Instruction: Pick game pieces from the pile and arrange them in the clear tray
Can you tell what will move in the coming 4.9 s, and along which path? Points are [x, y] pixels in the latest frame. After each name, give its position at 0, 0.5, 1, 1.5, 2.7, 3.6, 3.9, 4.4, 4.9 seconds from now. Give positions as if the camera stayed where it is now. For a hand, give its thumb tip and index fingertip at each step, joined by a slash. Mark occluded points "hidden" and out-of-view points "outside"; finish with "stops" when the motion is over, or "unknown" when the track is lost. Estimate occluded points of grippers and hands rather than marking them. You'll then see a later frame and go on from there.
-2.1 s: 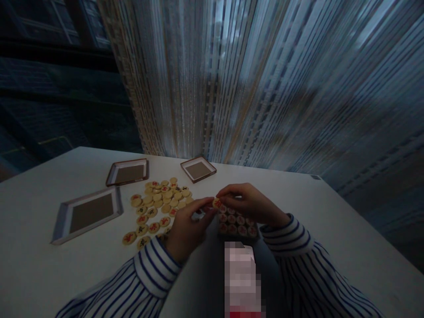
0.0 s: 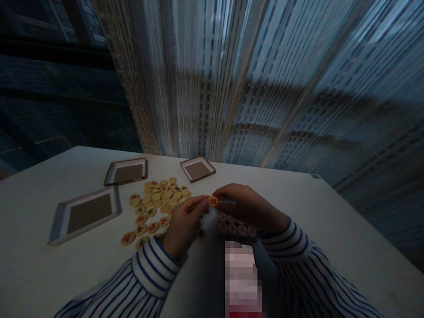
round wooden game piece with red character: [213, 201] [212, 202] [212, 202] [222, 195] [225, 200] stops
left hand: [211, 201]/[211, 199] [212, 200]/[211, 200] [212, 201]/[211, 201] [211, 203]/[211, 202] [219, 228]/[221, 214] stops
right hand: [215, 206]/[212, 200] [214, 207]/[210, 200] [215, 208]/[210, 200] [223, 200]/[221, 193] [226, 202]/[225, 198] stops

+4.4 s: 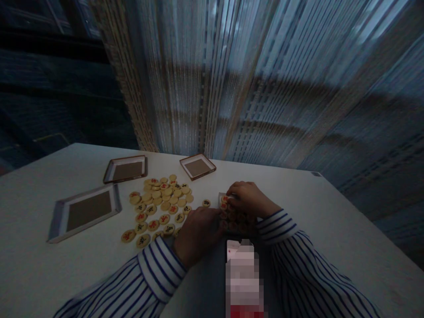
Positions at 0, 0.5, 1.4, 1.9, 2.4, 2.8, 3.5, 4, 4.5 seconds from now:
right hand: [228, 200]/[226, 196] [228, 200]/[227, 198] [227, 199]/[226, 198] [226, 199]/[226, 198] [226, 199]/[226, 198] [231, 194]/[231, 192] [255, 220]/[253, 202] [256, 231]/[250, 211] [263, 222]/[258, 213]

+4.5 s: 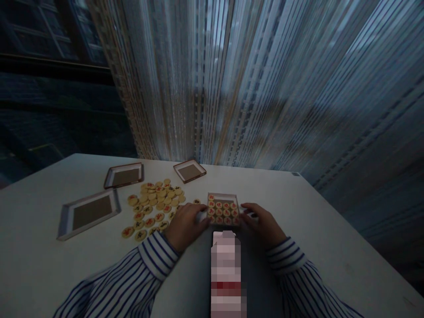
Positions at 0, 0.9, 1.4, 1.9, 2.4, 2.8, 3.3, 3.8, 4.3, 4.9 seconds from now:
left hand: [207, 218]/[207, 209] [155, 219]/[157, 223] [120, 234]/[130, 235] [130, 238]/[125, 232] [122, 241]/[119, 234] [100, 229]/[99, 223] [102, 196]/[104, 192] [124, 176]/[127, 173] [122, 188]/[125, 182] [121, 190]/[124, 184]
right hand: [243, 215]/[240, 208] [243, 210]/[246, 218] [240, 218]/[238, 221] [237, 219]/[234, 218] [230, 221]/[229, 219] [215, 219]/[214, 219] [192, 215]/[191, 219] [186, 197]/[184, 192] [178, 188]/[175, 183] [193, 176]/[190, 174]

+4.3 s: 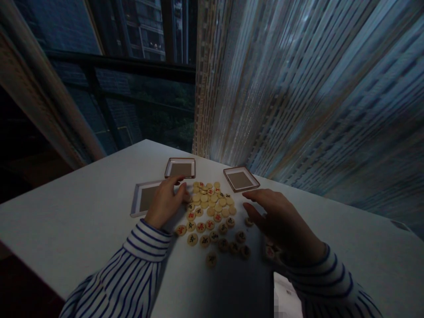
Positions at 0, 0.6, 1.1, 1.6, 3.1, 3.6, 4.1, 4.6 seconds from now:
round wooden game piece with black character: [187, 197] [187, 197] [187, 197] [187, 197] [189, 192] [190, 183] [190, 183] [194, 185]
left hand: [185, 183]/[186, 177] [183, 185]/[184, 178] [179, 186]/[182, 181] [187, 192]/[186, 188] [191, 189]/[192, 186] [189, 181]/[189, 178] [185, 182]/[190, 177] [190, 187]/[193, 180]
right hand: [246, 204]/[241, 196] [265, 195]/[258, 189] [260, 197]/[254, 192] [259, 201]/[252, 195] [239, 216]/[236, 218] [239, 217]/[235, 217] [239, 217]/[235, 218] [238, 215]/[232, 212]

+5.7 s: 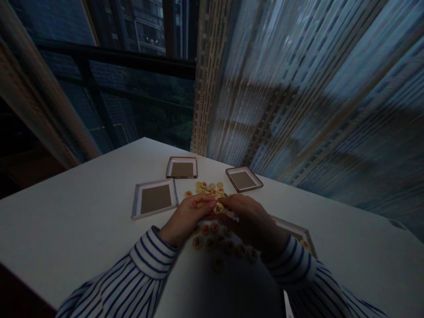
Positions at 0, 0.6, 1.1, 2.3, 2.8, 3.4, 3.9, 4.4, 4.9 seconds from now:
round wooden game piece with black character: [219, 208] [245, 199] [245, 206] hidden hidden hidden hidden hidden hidden
round wooden game piece with red character: hidden hidden hidden hidden hidden [220, 188] [220, 188] [220, 187] [211, 194]
left hand: [220, 204]/[217, 204] [205, 189]/[205, 194] [199, 190]/[200, 191] [196, 188]/[197, 189] [194, 188]/[197, 189] [192, 187]/[195, 188] [192, 186]/[194, 188] [193, 186]/[196, 188] [210, 196]/[214, 199]
right hand: [219, 217]/[217, 205] [245, 203]/[242, 198] [245, 209]/[244, 207] [225, 191]/[223, 189] [220, 191]/[216, 191] [220, 193]/[218, 189] [221, 192]/[219, 188] [222, 190]/[217, 185] [213, 201]/[206, 191]

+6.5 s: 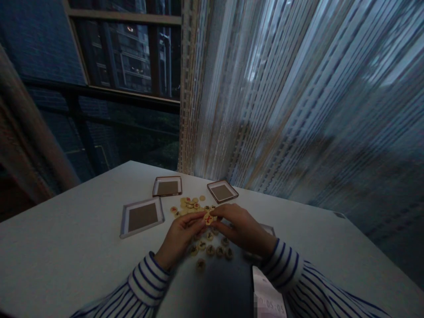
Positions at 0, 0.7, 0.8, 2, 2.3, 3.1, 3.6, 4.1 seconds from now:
round wooden game piece with red character: [209, 219] [245, 220] [248, 218] [267, 215] [263, 218] [259, 223] [257, 226] [256, 227]
left hand: [207, 221]/[207, 214] [244, 218]/[241, 215] [247, 217]/[243, 214] [245, 240]/[246, 230] [246, 243]/[248, 233] [247, 246]/[249, 236] [246, 247]/[249, 238] [247, 248]/[248, 241]
right hand: [213, 225]/[209, 217] [246, 228]/[243, 216] [249, 227]/[246, 214] [269, 220]/[264, 212] [265, 223]/[259, 216] [261, 226]/[256, 222] [259, 228]/[256, 228] [258, 228]/[259, 230]

